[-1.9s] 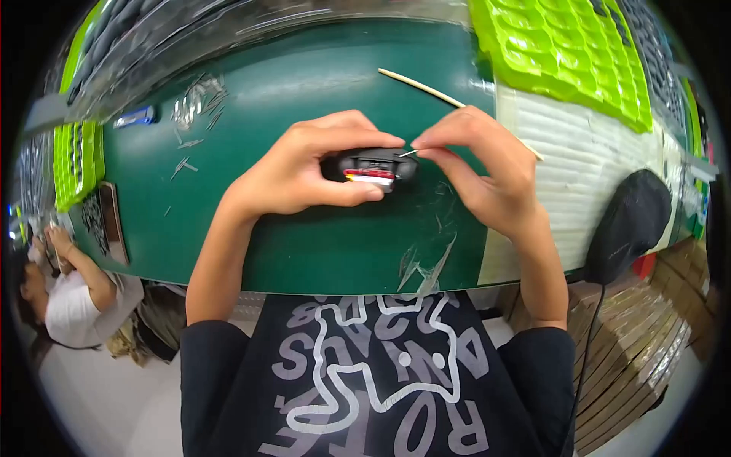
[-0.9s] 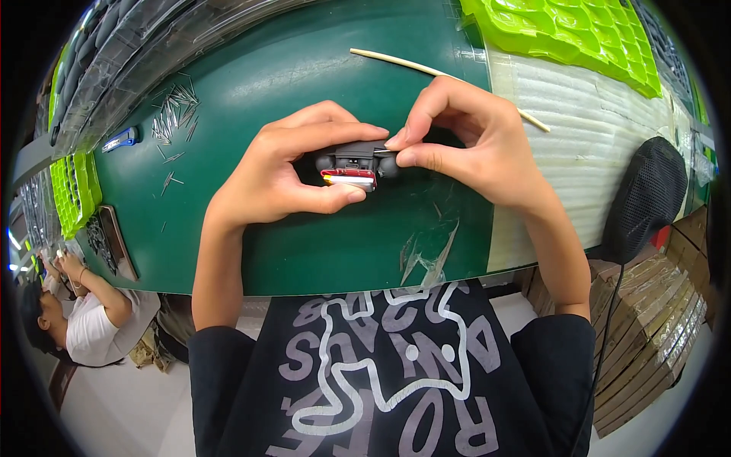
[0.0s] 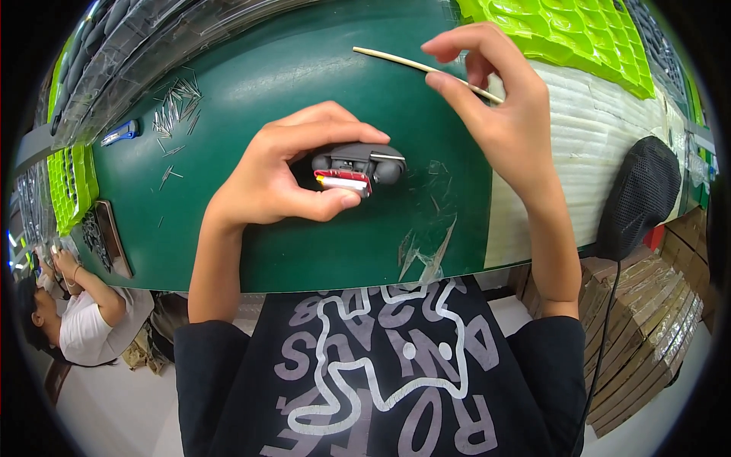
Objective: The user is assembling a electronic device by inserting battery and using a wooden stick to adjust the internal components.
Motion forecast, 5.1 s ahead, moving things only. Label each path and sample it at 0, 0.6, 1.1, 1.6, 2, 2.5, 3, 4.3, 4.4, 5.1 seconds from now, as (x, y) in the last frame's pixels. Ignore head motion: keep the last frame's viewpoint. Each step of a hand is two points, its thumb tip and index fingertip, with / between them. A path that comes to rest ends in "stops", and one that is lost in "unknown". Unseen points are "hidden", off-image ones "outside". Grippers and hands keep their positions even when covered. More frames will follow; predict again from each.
dark gray earbud case assembly with lid and battery: (355, 167) (290, 112) (297, 115) (297, 115) (298, 114) (316, 134) (336, 154) (330, 150) (329, 150) (326, 146)
thin wooden stick: (452, 78) (440, 81) (435, 97) (437, 98) (436, 98) (433, 114) (442, 130) (436, 126) stops
small metal hinge pin: (387, 157) (320, 92) (332, 97) (333, 98) (334, 98) (341, 124) hidden hidden hidden hidden
left hand: (351, 210)/(372, 144) (293, 139)/(308, 91) (290, 146)/(313, 91) (289, 147)/(314, 92) (290, 145)/(315, 90) (315, 165)/(334, 107) (339, 179)/(358, 120) (340, 167)/(343, 125) (337, 165)/(340, 122) (334, 160)/(341, 120)
right hand: (428, 83)/(439, 57) (427, 78)/(437, 73) (424, 99)/(437, 100) (426, 97)/(438, 100) (426, 97)/(438, 100) (420, 114)/(433, 117) (431, 130)/(445, 135) (424, 127)/(443, 129) stops

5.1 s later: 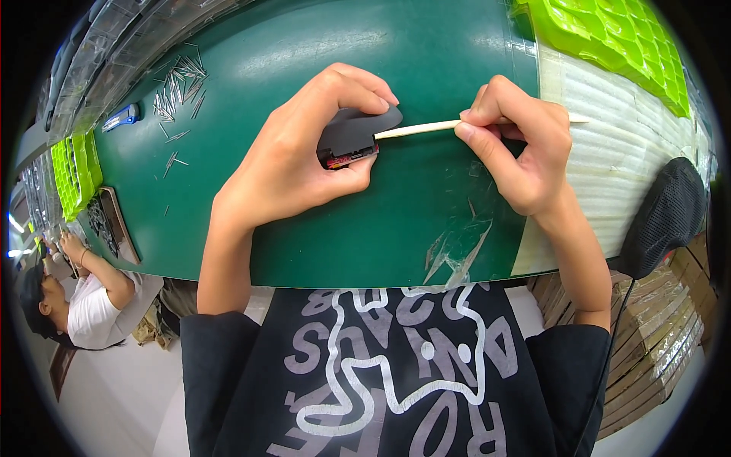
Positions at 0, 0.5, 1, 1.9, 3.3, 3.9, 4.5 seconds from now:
dark gray earbud case assembly with lid and battery: (355, 136) (356, 138) (359, 140) (356, 129) (356, 120) (356, 122) (361, 116)
thin wooden stick: (481, 122) (480, 125) (480, 124) (482, 117) (481, 114) (481, 117) (514, 88)
left hand: (363, 151)/(375, 108) (364, 149)/(377, 110) (360, 152)/(378, 116) (359, 153)/(370, 101) (354, 145)/(367, 93) (356, 145)/(372, 93) (368, 147)/(372, 86)
right hand: (466, 122)/(488, 128) (466, 125)/(487, 131) (465, 124)/(481, 125) (468, 116)/(489, 122) (466, 113)/(486, 118) (461, 115)/(485, 124) (490, 80)/(499, 67)

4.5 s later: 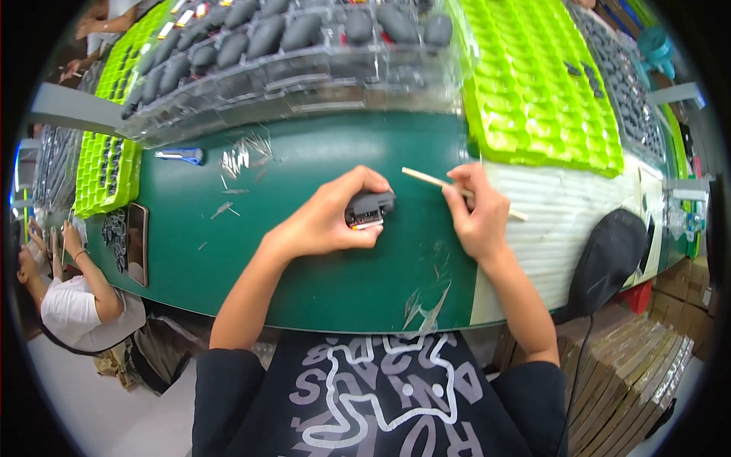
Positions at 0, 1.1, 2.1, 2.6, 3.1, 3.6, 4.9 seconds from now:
thin wooden stick: (465, 192) (446, 189) stops
dark gray earbud case insert with battery: hidden hidden outside (324, 180) (381, 200) (377, 215) (394, 175)
dark gray oval case lid: hidden hidden (566, 72) (583, 53) (410, 172) (379, 192) (346, 187)
left hand: (370, 230)/(378, 191) outside outside (314, 170)/(328, 142) (367, 157)/(401, 178) (382, 185)/(388, 189) (314, 160)/(375, 168)
right hand: (449, 188)/(454, 179) (430, 190)/(419, 172) (574, 82)/(568, 63) (582, 59)/(584, 50) (429, 178)/(424, 156) (396, 210)/(380, 180) (403, 193)/(408, 161)

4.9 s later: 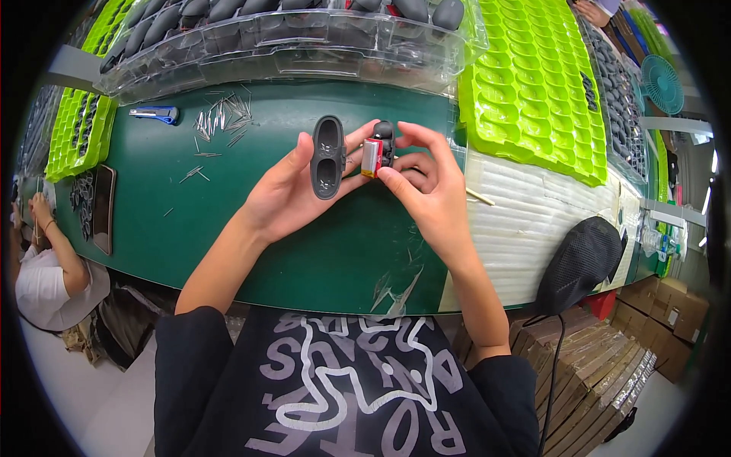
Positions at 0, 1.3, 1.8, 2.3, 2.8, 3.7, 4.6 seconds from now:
dark gray earbud case insert with battery: (378, 150) (395, 154) (402, 152) (395, 152) (391, 152) (383, 156) (377, 162)
dark gray oval case lid: (328, 157) (360, 155) (353, 160) (348, 154) (349, 155) (354, 157) (354, 161)
left hand: (298, 124)/(361, 140) (325, 130)/(352, 136) (346, 158)/(359, 130) (361, 179)/(350, 120) (362, 184)/(347, 124) (362, 183)/(345, 127) (364, 188)/(355, 136)
right hand: (385, 169)/(394, 137) (399, 171)/(400, 135) (413, 168)/(408, 127) (397, 171)/(404, 123) (389, 177)/(399, 128) (383, 177)/(390, 132) (380, 182)/(381, 137)

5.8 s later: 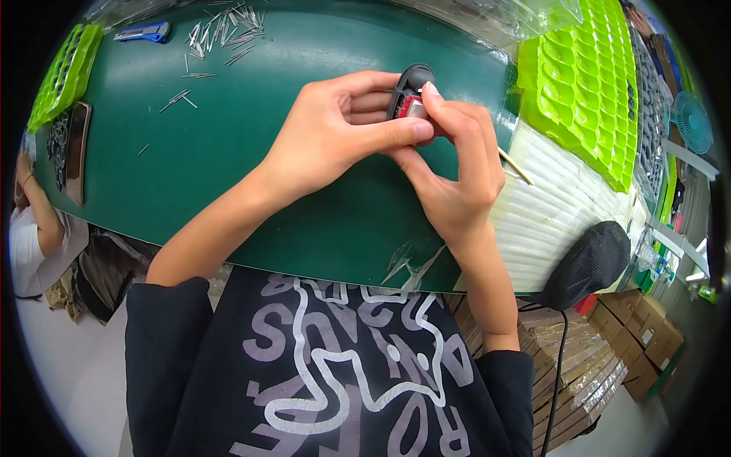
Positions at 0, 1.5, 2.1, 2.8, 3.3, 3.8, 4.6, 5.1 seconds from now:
dark gray earbud case insert with battery: (413, 103) (427, 137) (415, 146) (409, 146) (404, 160) (415, 185) (354, 107) (357, 105)
dark gray oval case lid: (411, 75) (430, 120) (422, 129) (416, 129) (413, 143) (427, 166) (361, 89) (364, 87)
small metal hinge pin: hidden hidden (445, 136) (434, 134) (439, 157) (444, 181) (390, 99) (389, 99)
left hand: (426, 126)/(421, 89) (416, 163)/(430, 113) (410, 156)/(422, 123) (408, 159)/(412, 120) (399, 183)/(413, 132) (400, 193)/(424, 157) (353, 133)/(360, 83) (356, 124)/(361, 80)
right hand: (390, 139)/(424, 92) (198, 179)/(183, 169) (463, 142)/(459, 134) (457, 138)/(455, 127) (443, 171)/(442, 145) (464, 229)/(450, 141) (461, 122)/(470, 129) (460, 130)/(471, 141)

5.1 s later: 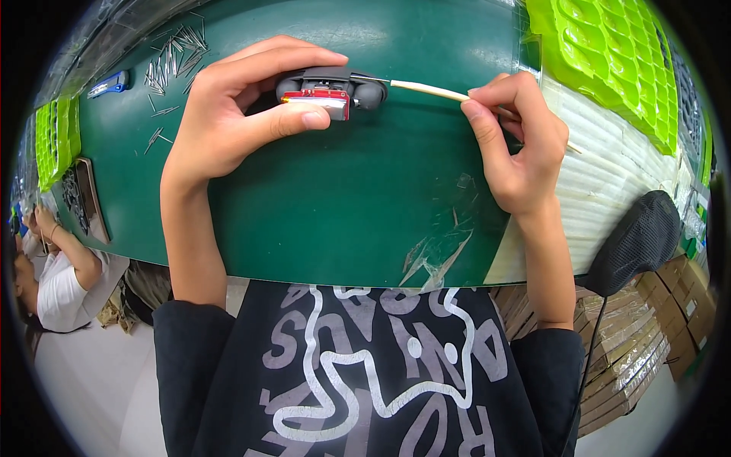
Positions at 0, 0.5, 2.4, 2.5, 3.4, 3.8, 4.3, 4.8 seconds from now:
thin wooden stick: (491, 106) (491, 106) (480, 126) stops
dark gray earbud case insert with battery: (327, 97) hidden (361, 141) stops
dark gray oval case lid: (329, 74) hidden (363, 118) stops
right hand: (468, 100)/(484, 112) (467, 99)/(483, 111) (458, 123)/(476, 130) (458, 122)/(476, 129) (461, 122)/(478, 129) (462, 124)/(481, 132) (459, 126)/(479, 137) (455, 123)/(479, 136)

